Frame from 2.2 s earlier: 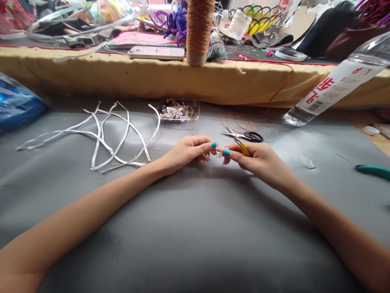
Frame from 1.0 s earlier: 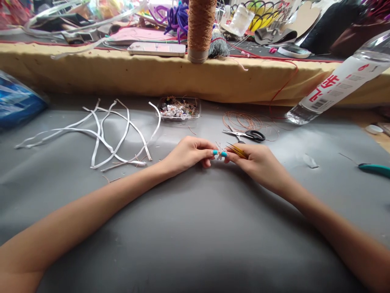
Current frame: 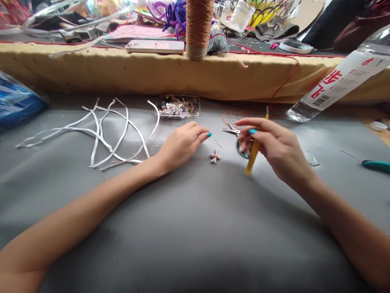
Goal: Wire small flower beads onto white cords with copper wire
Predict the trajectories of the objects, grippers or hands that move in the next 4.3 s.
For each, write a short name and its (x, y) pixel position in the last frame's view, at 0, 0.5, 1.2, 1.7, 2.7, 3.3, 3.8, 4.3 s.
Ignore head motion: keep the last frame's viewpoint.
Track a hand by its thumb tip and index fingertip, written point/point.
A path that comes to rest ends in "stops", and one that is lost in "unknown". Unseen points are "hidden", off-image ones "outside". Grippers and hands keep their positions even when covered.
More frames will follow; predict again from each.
yellow tweezers: (256, 146) (290, 136) (264, 153) (260, 154) (266, 152) (257, 167) (246, 179) (253, 179)
small white flower ornament: (215, 156) (215, 156) (215, 160) (216, 158) (214, 147) (216, 148) (213, 150) (213, 150)
left hand: (207, 137)/(209, 137) (213, 155)/(219, 148) (208, 156)/(216, 162) (211, 157)/(218, 160) (209, 152)/(211, 149) (218, 148)/(213, 151) (215, 147)/(211, 152) (214, 146)/(211, 154)
right hand: (254, 134)/(237, 126) (268, 112)/(241, 132) (226, 153)/(227, 152) (224, 152)/(226, 152) (229, 145)/(234, 146) (228, 152)/(229, 148) (224, 159)/(221, 161) (228, 157)/(229, 160)

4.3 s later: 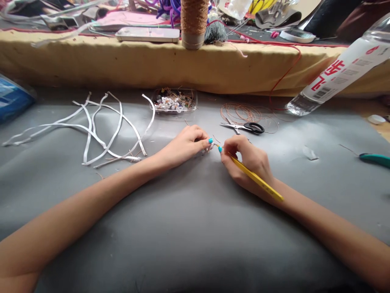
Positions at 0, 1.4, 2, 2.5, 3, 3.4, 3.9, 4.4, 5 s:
yellow tweezers: (251, 174) (250, 173) (272, 167) (248, 163) (288, 141) (281, 144) (263, 155) (262, 160) (265, 183)
small white flower ornament: (211, 145) (214, 143) (215, 140) (208, 150) (207, 159) (206, 164) (208, 164) (209, 164) (212, 167)
left hand: (211, 141)/(209, 150) (210, 147)/(213, 153) (213, 143)/(214, 150) (208, 134)/(202, 144) (210, 164)/(216, 160) (206, 160)/(211, 158) (206, 161)/(209, 165) (207, 162)/(208, 166) (210, 162)/(212, 169)
right hand: (226, 152)/(227, 155) (226, 153)/(224, 156) (236, 140)/(238, 130) (220, 148)/(219, 149) (249, 122)/(234, 135) (243, 131)/(245, 143) (224, 149)/(224, 148) (222, 153)/(222, 153) (222, 167)/(215, 169)

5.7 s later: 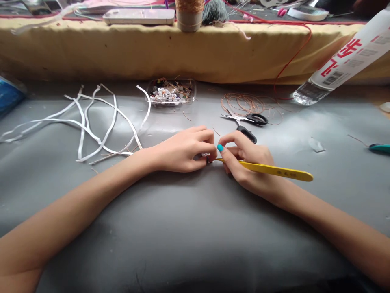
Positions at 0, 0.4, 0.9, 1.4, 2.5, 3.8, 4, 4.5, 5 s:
yellow tweezers: (263, 168) (273, 153) (267, 157) (265, 158) (268, 161) (221, 167) (225, 178) stops
small white flower ornament: (207, 156) (211, 154) (211, 156) (211, 158) (211, 154) (153, 75) stops
white cord: (140, 127) (140, 127) (140, 127) (140, 127) hidden (118, 78) (183, 104) (220, 143) (213, 143)
left hand: (205, 156)/(211, 162) (206, 152)/(212, 156) (208, 154)/(212, 158) (206, 154)/(210, 159) (209, 152)/(215, 139) (124, 29)/(130, 59) (184, 76)/(185, 87) (222, 121)/(224, 121) (211, 135)/(223, 127)
right hand: (223, 151)/(221, 150) (229, 141)/(230, 141) (225, 147)/(225, 146) (223, 145)/(223, 145) (225, 143)/(227, 144) (221, 148)/(211, 141) (224, 151)/(206, 133) (210, 164)/(201, 179) (213, 152)/(201, 153)

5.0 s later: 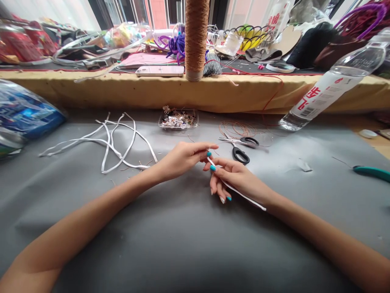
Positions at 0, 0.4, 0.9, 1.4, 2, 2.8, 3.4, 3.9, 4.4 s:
white cord: (210, 160) (212, 159) (212, 155) (224, 150) (225, 151) (223, 152) (224, 151) (218, 156) (218, 159)
left hand: (209, 154)/(219, 148) (200, 155)/(220, 155) (210, 153)/(217, 147) (209, 182)/(217, 183) (217, 181)/(224, 180) (215, 192)/(213, 189) (217, 178)/(220, 169) (213, 175)/(216, 173) (213, 179)/(217, 175)
right hand: (210, 168)/(201, 169) (212, 160)/(205, 167) (211, 167)/(209, 172) (220, 156)/(217, 158) (220, 158)/(221, 163) (219, 155)/(215, 158) (221, 153)/(220, 160) (214, 161)/(208, 160) (213, 163)/(209, 166)

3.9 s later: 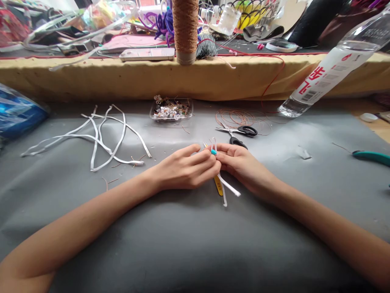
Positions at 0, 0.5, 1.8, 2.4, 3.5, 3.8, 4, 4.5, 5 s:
white cord: (214, 146) (215, 149) (208, 154) (211, 155) (215, 158) (214, 155) (214, 154) (209, 155) (208, 153)
left hand: (210, 167)/(213, 164) (210, 171)/(214, 167) (213, 145)/(211, 146) (212, 152)/(208, 155) (211, 162)/(210, 160) (209, 154)/(209, 157) (211, 155)/(211, 153) (208, 150)/(205, 149) (209, 149)/(209, 146)
right hand: (210, 153)/(204, 151) (209, 154)/(205, 158) (206, 154)/(203, 164) (211, 153)/(210, 163) (213, 149)/(215, 160) (213, 150)/(215, 161) (213, 150)/(215, 163) (212, 155)/(208, 163) (208, 158)/(206, 165)

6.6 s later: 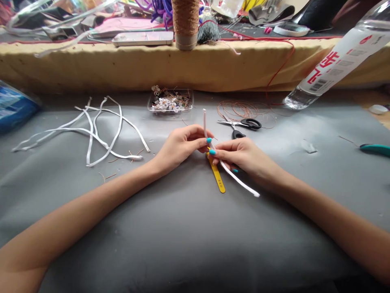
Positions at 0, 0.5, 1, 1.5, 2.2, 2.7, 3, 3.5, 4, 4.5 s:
left hand: (212, 141)/(212, 139) (213, 136)/(216, 136) (213, 137)/(214, 136) (214, 137)/(208, 144) (217, 135)/(209, 148) (212, 140)/(212, 144) (212, 140)/(213, 144) (214, 139)/(208, 146) (216, 140)/(218, 136) (216, 140)/(210, 139)
right hand: (208, 152)/(213, 165) (209, 150)/(212, 165) (207, 153)/(214, 167) (208, 152)/(210, 163) (210, 150)/(212, 161) (212, 147)/(215, 159) (213, 146)/(217, 158) (208, 154)/(213, 166) (213, 149)/(208, 162) (211, 147)/(215, 163)

